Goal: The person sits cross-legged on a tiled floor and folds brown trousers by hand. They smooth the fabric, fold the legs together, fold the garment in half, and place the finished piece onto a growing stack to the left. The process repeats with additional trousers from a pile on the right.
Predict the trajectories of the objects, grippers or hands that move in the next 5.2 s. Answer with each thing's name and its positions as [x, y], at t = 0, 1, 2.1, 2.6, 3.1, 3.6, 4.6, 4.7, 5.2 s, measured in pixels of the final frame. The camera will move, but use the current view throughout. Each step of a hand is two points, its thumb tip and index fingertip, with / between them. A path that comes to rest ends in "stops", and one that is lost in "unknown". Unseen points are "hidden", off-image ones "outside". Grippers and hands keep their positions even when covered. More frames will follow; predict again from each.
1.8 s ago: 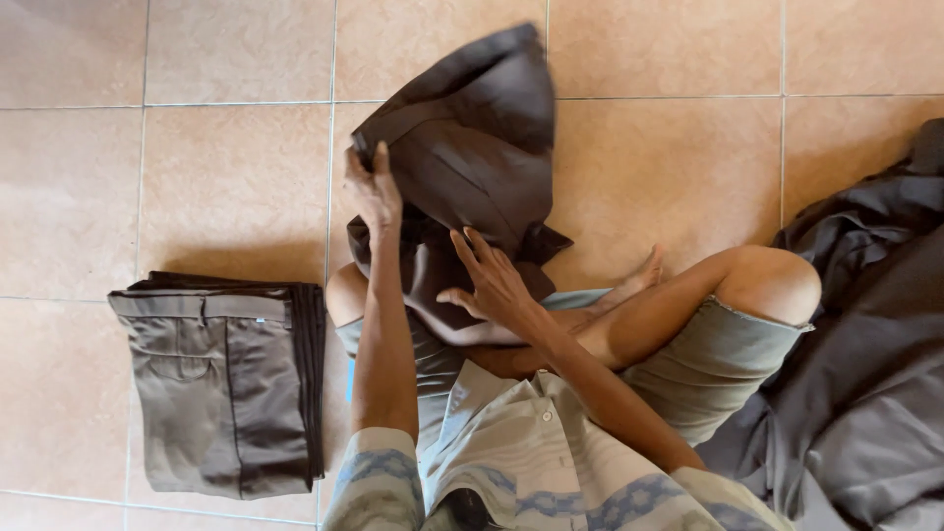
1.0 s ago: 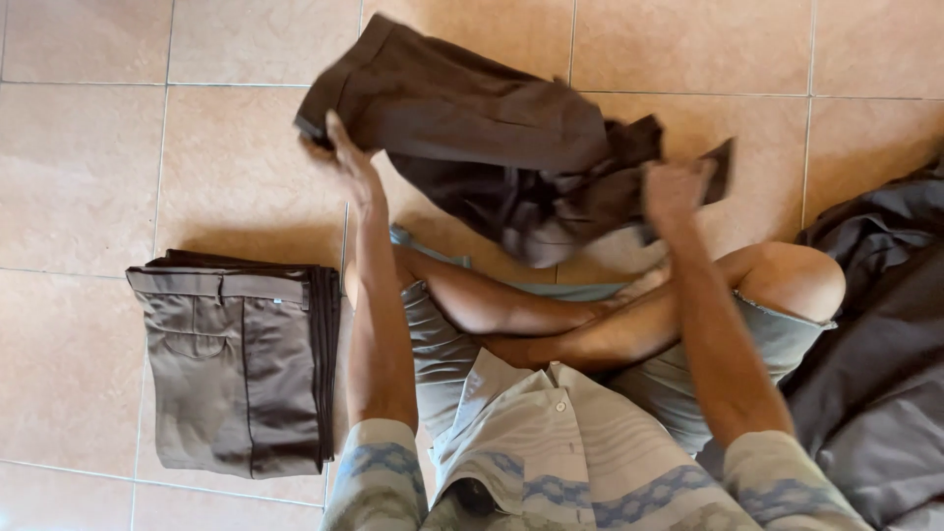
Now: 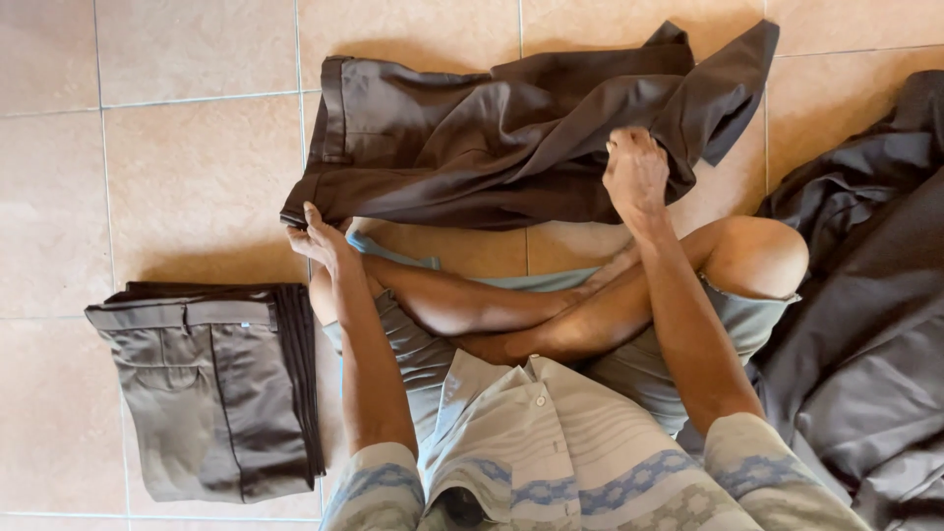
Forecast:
brown trousers: [524, 140] [515, 145] [511, 141] [512, 141] [504, 142] [515, 152] [511, 159] [509, 160] [514, 145]
left hand: [306, 204]/[287, 216] [296, 211]/[286, 218] [293, 208]/[288, 215] [293, 205]/[289, 212] [294, 208]/[289, 215] [290, 209]/[287, 217] [290, 210]/[291, 220] [289, 210]/[290, 221] [513, 204]/[500, 154]
right hand: [612, 147]/[614, 147] [581, 230]/[577, 220] [586, 192]/[590, 166] [505, 232]/[506, 219] [525, 240]/[532, 250] [542, 206]/[544, 206] [531, 267]/[536, 260] [537, 254]/[540, 254] [531, 195]/[524, 192]

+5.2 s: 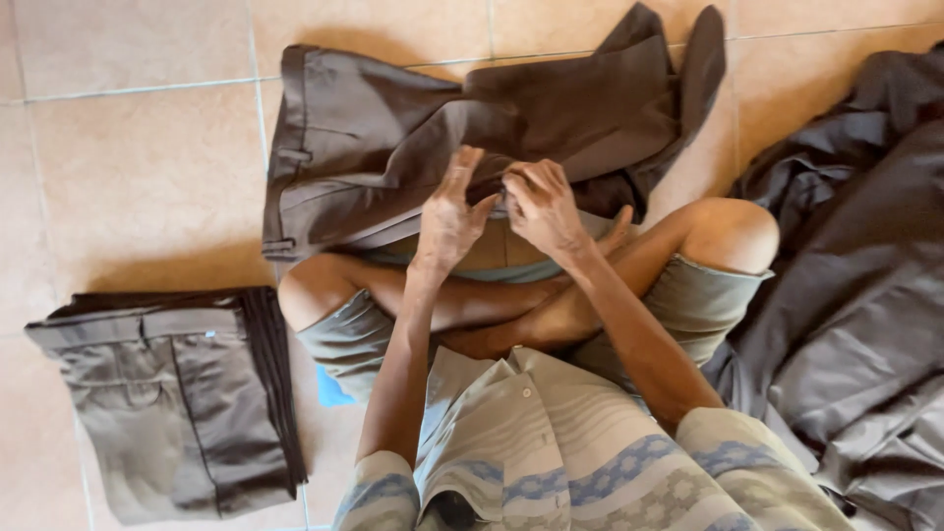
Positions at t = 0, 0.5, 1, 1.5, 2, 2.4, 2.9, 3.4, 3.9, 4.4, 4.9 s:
brown trousers: [494, 136] [491, 131] [470, 129] [468, 143] [440, 138] [447, 134] [466, 141] [427, 139] [411, 139] [405, 151] [418, 155]
left hand: [495, 196]/[480, 146] [434, 139]/[437, 136] [341, 153]/[341, 154] [320, 191]/[322, 189] [305, 193]/[303, 190] [305, 164]/[313, 150] [321, 246]/[324, 229] [403, 222]/[378, 172] [467, 191]/[445, 160] [381, 158]/[359, 160] [363, 198]/[277, 201]
right hand: [514, 187]/[506, 184] [536, 160]/[535, 140] [562, 162]/[547, 157] [605, 145]/[588, 141] [619, 134]/[614, 105] [691, 61]/[671, 37] [608, 210]/[603, 191] [557, 186]/[574, 150] [548, 143]/[552, 131] [510, 183]/[500, 159] [582, 162]/[628, 132]

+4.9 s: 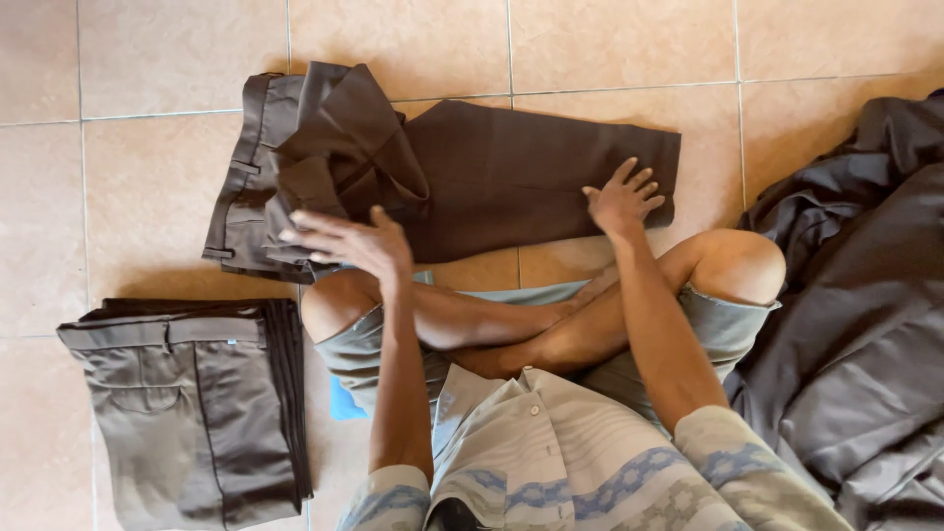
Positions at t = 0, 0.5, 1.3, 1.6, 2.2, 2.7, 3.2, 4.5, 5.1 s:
brown trousers: [431, 177] [399, 168] [387, 172] [386, 177] [386, 180] [386, 176] [404, 168] [407, 171] [415, 171]
left hand: [377, 216]/[297, 216] [430, 209]/[396, 172] [432, 216]/[385, 181] [401, 197]/[392, 191] [355, 195]/[351, 194] [518, 238]/[522, 224] [390, 219]/[395, 227] [377, 251]/[378, 247] [420, 253]/[386, 211]
right hand: [589, 189]/[634, 161] [596, 186]/[645, 173] [588, 167]/[609, 161] [570, 183]/[589, 156] [541, 205]/[561, 182] [559, 172]/[596, 176] [580, 183]/[594, 168] [596, 201]/[624, 189] [627, 173]/[637, 177]

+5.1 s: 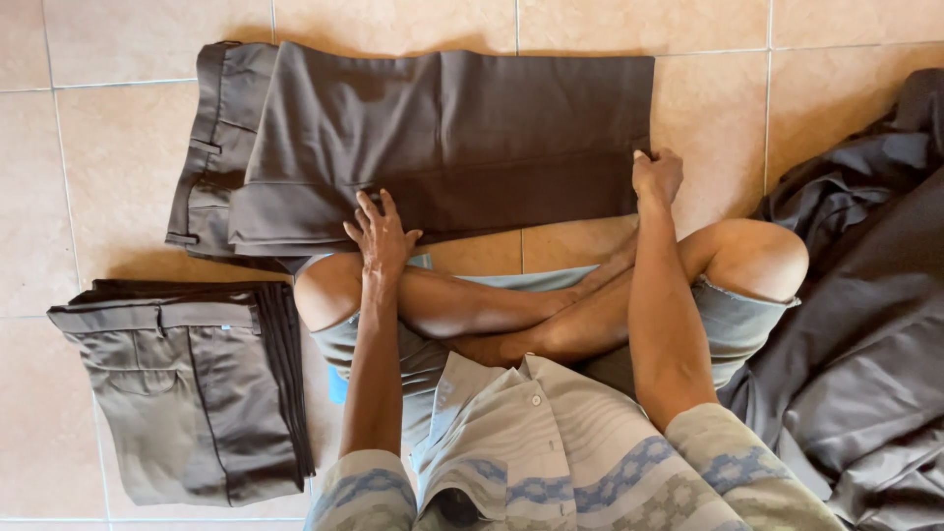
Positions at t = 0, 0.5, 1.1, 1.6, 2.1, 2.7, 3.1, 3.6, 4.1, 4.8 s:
brown trousers: [413, 148] [414, 148] [377, 151] [415, 147] [430, 154] [368, 158] [369, 153] [456, 151] [456, 149] [446, 138]
left hand: [419, 236]/[383, 191] [425, 233]/[427, 231] [448, 239]/[443, 213] [475, 241]/[474, 221] [521, 246]/[532, 216] [531, 254]/[532, 241] [538, 247]/[541, 234] [525, 223]/[516, 197] [514, 185]/[504, 185] [461, 185]/[435, 154]
right hand: [641, 151]/[651, 155] [643, 151]/[653, 155] [558, 137]/[555, 135] [634, 132]/[649, 129] [601, 154]/[619, 144] [470, 150]/[457, 134] [547, 148]/[561, 153] [650, 143]/[695, 123] [584, 158]/[599, 141] [651, 156]/[659, 151]

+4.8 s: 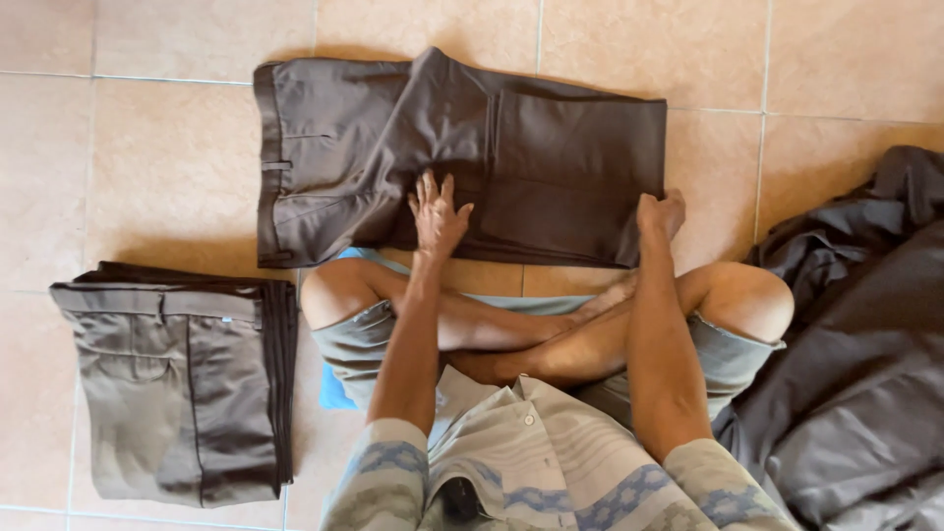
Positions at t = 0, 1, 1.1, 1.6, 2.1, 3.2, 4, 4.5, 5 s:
brown trousers: [460, 162] [464, 168] [467, 170] [464, 174] [474, 169] [416, 163] [465, 164] [460, 167] [457, 167]
left hand: [471, 207]/[449, 176] [454, 199]/[426, 172] [497, 199]/[479, 187] [498, 207]/[489, 206] [500, 212]/[492, 205] [494, 230]/[499, 228] [380, 194]/[368, 197] [470, 214]/[432, 189] [546, 248]/[492, 206]
right hand: [650, 198]/[658, 195] [621, 197]/[653, 179] [622, 194]/[654, 178] [653, 187]/[667, 193] [672, 175]/[690, 168] [516, 193]/[527, 196] [567, 193]/[581, 199] [540, 204]/[554, 203] [566, 150]/[567, 142]

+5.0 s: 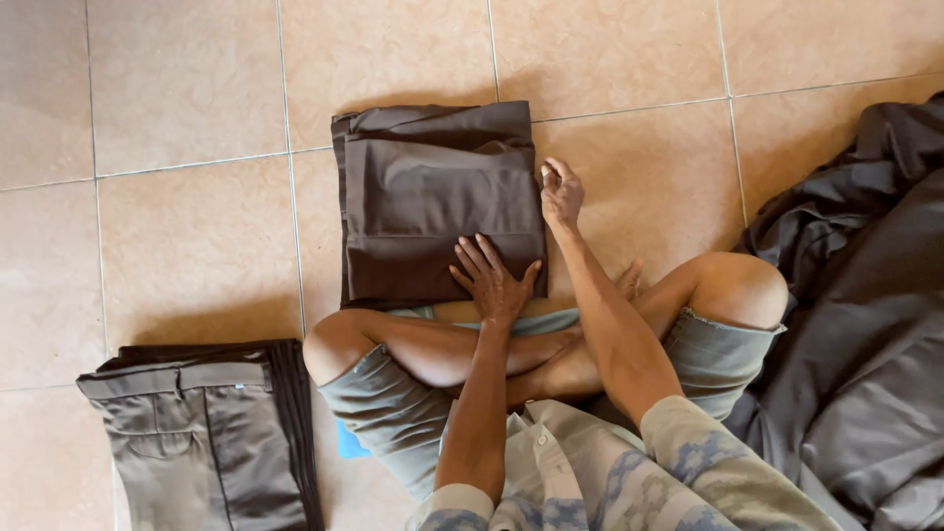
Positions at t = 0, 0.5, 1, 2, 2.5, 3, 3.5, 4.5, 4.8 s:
brown trousers: [440, 204] [443, 207] [443, 205] [443, 208] [446, 196] [449, 191] [451, 197] [450, 165] [470, 195]
left hand: [539, 268]/[478, 237] [538, 269]/[481, 235] [540, 268]/[481, 235] [541, 271]/[479, 239] [463, 241]/[449, 240] [379, 235]/[357, 244] [395, 236]/[374, 234] [465, 280]/[466, 267] [495, 303]/[484, 298]
right hand: [543, 168]/[543, 161] [535, 156]/[529, 150] [556, 96]/[552, 98] [529, 113]/[549, 133] [529, 226]/[550, 218] [523, 229]/[557, 217] [496, 221]/[518, 205] [484, 146]/[481, 106] [554, 206]/[579, 189]

